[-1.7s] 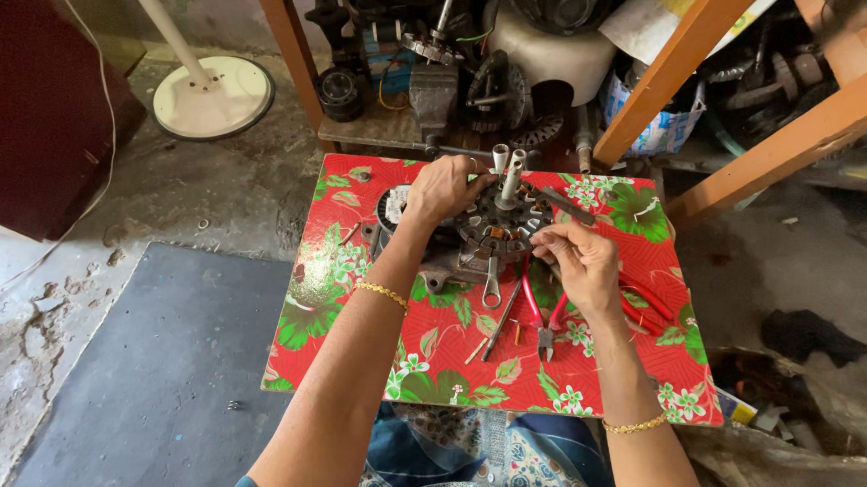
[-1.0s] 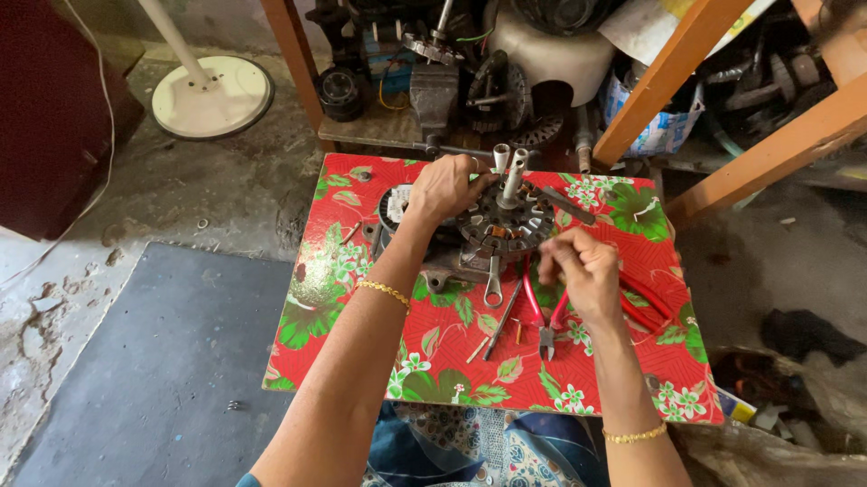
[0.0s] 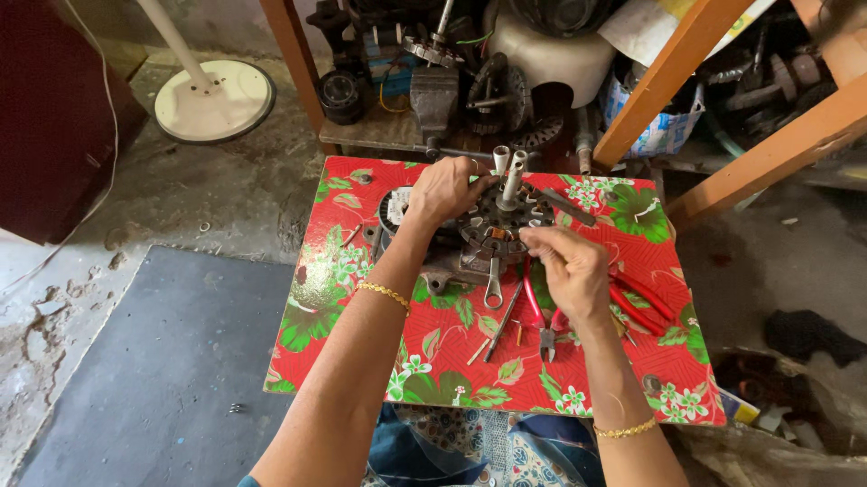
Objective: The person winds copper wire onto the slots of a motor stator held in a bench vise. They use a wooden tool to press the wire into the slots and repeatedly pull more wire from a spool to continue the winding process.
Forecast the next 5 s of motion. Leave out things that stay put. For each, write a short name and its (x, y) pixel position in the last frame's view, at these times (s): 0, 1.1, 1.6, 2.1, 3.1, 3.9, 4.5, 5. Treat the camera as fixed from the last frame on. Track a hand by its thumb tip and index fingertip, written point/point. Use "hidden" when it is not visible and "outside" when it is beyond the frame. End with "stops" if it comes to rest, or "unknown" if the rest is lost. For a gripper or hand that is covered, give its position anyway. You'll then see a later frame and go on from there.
thin copper wire strand: (522, 235) (539, 263) (562, 232) (524, 239) (542, 232) (528, 260) (551, 247) (533, 246)
right hand: (533, 242)/(528, 229) (542, 266)/(533, 266) (546, 272)/(570, 241) (536, 246)/(530, 238) (524, 270)/(542, 221) (531, 258)/(526, 259) (530, 263)/(554, 214) (543, 245)/(538, 240)

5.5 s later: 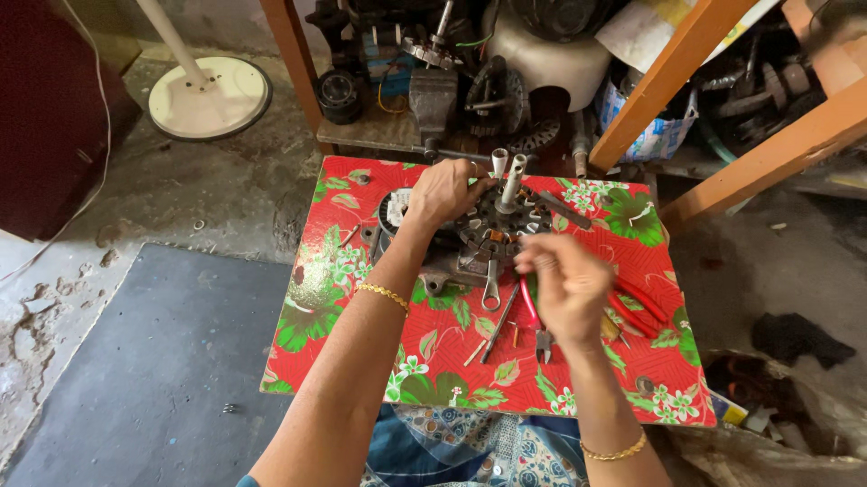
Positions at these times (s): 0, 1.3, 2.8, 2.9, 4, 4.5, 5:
thin copper wire strand: (520, 243) (517, 271) (517, 241) (515, 241) (515, 282) (464, 286) (564, 241)
right hand: (532, 249)/(526, 242) (519, 265)/(517, 275) (524, 250)/(524, 237) (521, 251)/(519, 235) (522, 282)/(517, 278) (474, 298)/(469, 297) (591, 230)/(594, 231)

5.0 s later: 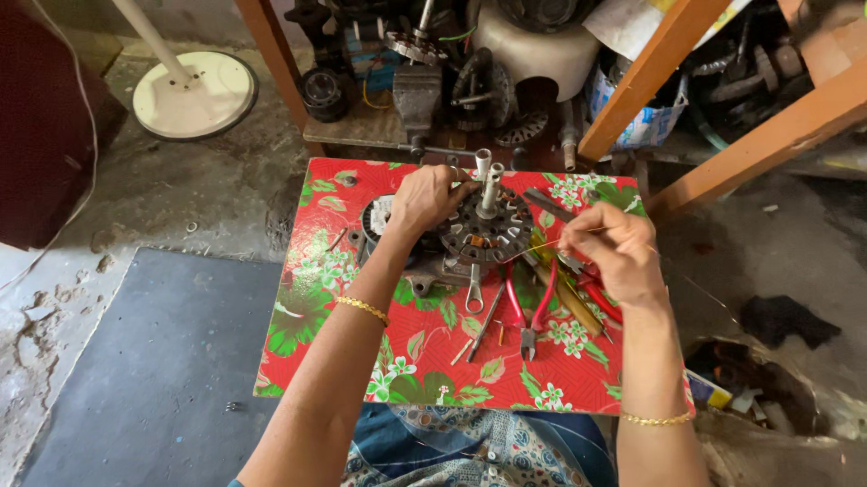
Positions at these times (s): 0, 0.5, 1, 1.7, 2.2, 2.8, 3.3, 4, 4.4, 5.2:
black spool of copper wire: (379, 222) (397, 243) (389, 220) (439, 260) (419, 254) (440, 279) (464, 327) (456, 302) (461, 271) (460, 314)
thin copper wire strand: (545, 245) (650, 231) (500, 250) (462, 299) (468, 307) (540, 269) (544, 240) (505, 324) (458, 340) (484, 297)
left hand: (475, 185)/(465, 179) (447, 211)/(436, 174) (388, 247)/(375, 179) (402, 275)/(405, 227) (380, 272)/(386, 235) (388, 262)/(420, 246) (443, 327)/(450, 252) (469, 331)/(477, 263) (455, 309)/(435, 237) (433, 334)/(435, 260)
right hand: (570, 233)/(573, 233) (662, 237)/(671, 215) (524, 285)/(525, 232) (470, 305)/(462, 296) (477, 331)/(475, 326) (545, 271)/(549, 301) (531, 265)/(538, 269) (529, 322)/(529, 327) (475, 347)/(472, 345) (478, 318)/(481, 301)

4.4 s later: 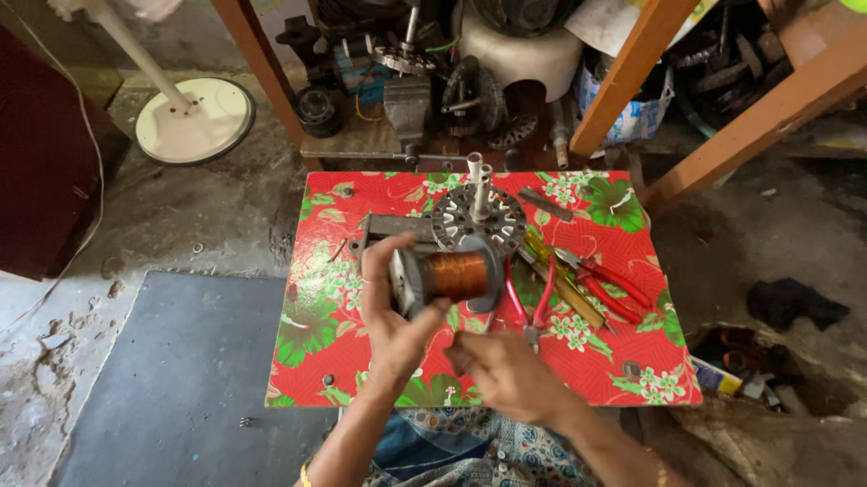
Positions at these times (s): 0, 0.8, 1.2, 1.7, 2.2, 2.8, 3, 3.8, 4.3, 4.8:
black spool of copper wire: (448, 276) (448, 316) (466, 359) (433, 326) (348, 236) (388, 246) (444, 341) (391, 254) (398, 240) (375, 234)
thin copper wire strand: (452, 345) (475, 301) (487, 278) (468, 320) (448, 365) (467, 340) (509, 267) (452, 304) (442, 306) (417, 299)
left hand: (445, 313)/(422, 245) (423, 337)/(422, 266) (432, 368)/(440, 291) (392, 344)/(403, 268) (351, 261)/(307, 233) (380, 271)/(347, 226) (413, 340)/(422, 270) (418, 250)/(376, 222) (433, 205)/(401, 204) (461, 191)/(450, 194)
right hand: (469, 351)/(466, 349) (470, 322)/(472, 305) (489, 300)/(489, 299) (471, 313)/(467, 308) (465, 370)/(458, 366) (476, 354)/(477, 358) (514, 277)/(510, 287) (459, 322)/(456, 313) (457, 322)/(444, 313) (436, 319)/(422, 309)

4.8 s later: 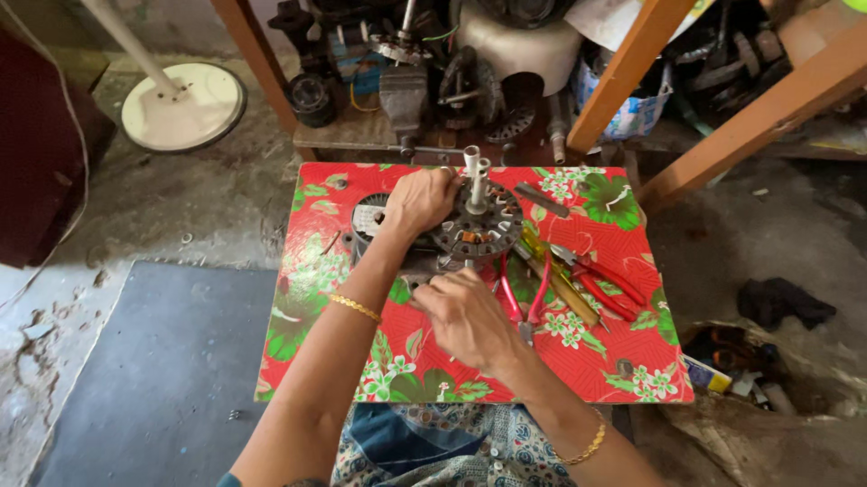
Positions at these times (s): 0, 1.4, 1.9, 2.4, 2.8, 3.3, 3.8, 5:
thin copper wire strand: (416, 291) (416, 299) (475, 244) (481, 245) (492, 248) (499, 228) (487, 284) (502, 231)
right hand: (435, 311)/(421, 301) (419, 336)/(418, 301) (476, 264)/(476, 244) (482, 253)/(483, 242) (495, 254)/(500, 242) (510, 227)/(500, 227) (487, 289)/(481, 286) (505, 234)/(497, 234)

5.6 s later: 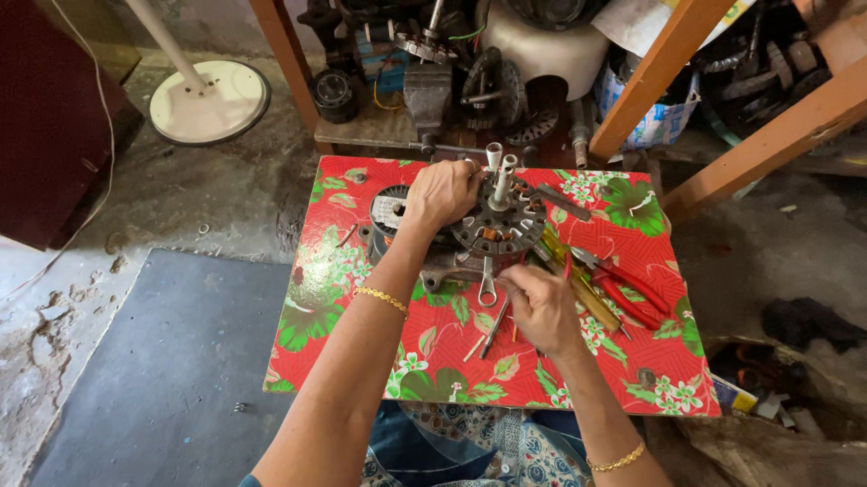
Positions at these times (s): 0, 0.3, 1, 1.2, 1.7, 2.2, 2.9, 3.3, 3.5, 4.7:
thin copper wire strand: (501, 275) (500, 301) (503, 235) (491, 256) (481, 260) (481, 268) (497, 255) (511, 240) (486, 239) (534, 246)
right hand: (510, 276)/(507, 276) (504, 300)/(496, 299) (489, 298)/(503, 234) (500, 269)/(495, 251) (492, 270)/(483, 258) (508, 281)/(485, 264) (502, 258)/(499, 254) (512, 235)/(512, 245) (494, 239)/(493, 245) (532, 315)/(530, 255)

